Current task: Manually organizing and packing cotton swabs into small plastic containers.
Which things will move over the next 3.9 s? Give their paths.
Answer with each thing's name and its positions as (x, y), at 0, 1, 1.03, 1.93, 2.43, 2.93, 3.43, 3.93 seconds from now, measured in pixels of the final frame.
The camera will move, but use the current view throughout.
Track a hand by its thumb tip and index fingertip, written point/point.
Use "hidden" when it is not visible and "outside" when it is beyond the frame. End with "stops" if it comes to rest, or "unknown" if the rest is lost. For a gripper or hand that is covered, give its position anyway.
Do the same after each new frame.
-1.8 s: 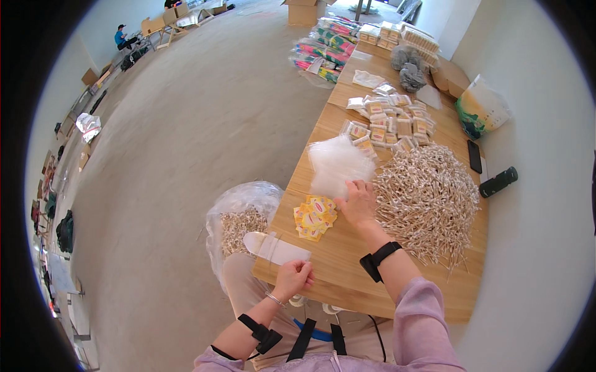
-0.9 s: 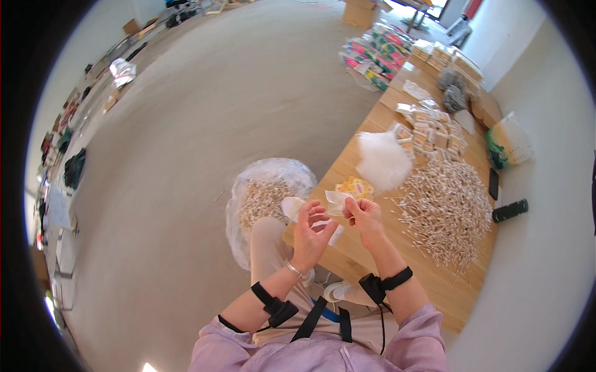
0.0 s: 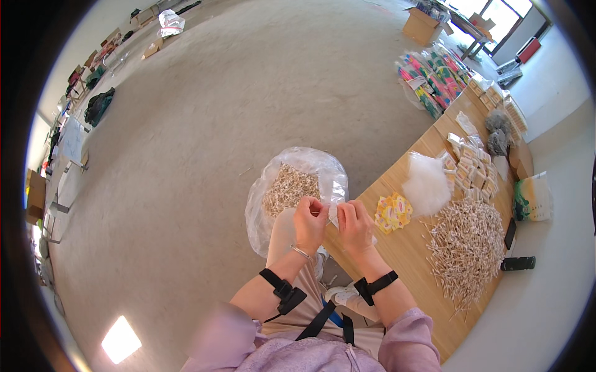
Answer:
left hand: (326, 208)/(318, 207) (321, 202)/(320, 204) (322, 203)/(321, 205) (323, 212)/(323, 217) (328, 221)/(317, 219) (352, 232)/(357, 206) (400, 280)/(413, 269) (402, 277)/(414, 264)
right hand: (338, 211)/(341, 210) (341, 203)/(342, 203) (343, 203)/(343, 202) (342, 202)/(342, 201) (344, 204)/(344, 200) (444, 274)/(455, 277) (453, 273)/(467, 271) (492, 259)/(496, 267)

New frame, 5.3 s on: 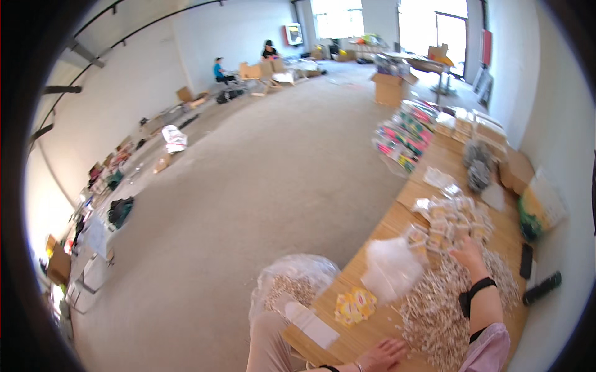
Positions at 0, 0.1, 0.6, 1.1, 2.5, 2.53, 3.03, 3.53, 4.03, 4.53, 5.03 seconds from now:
left hand: (397, 360)/(405, 349) (397, 360)/(405, 349) (399, 358)/(408, 345) (401, 361)/(409, 346) (378, 357)/(389, 344) (375, 358)/(386, 346) (368, 365)/(377, 352) (364, 369)/(372, 358) (362, 363)/(369, 355) stops
right hand: (451, 252)/(463, 238) (446, 255)/(461, 237) (456, 243)/(472, 226) (449, 252)/(461, 237) (451, 331)/(460, 334) (442, 336)/(454, 337) (390, 362)/(405, 350) (387, 364)/(402, 355) stops

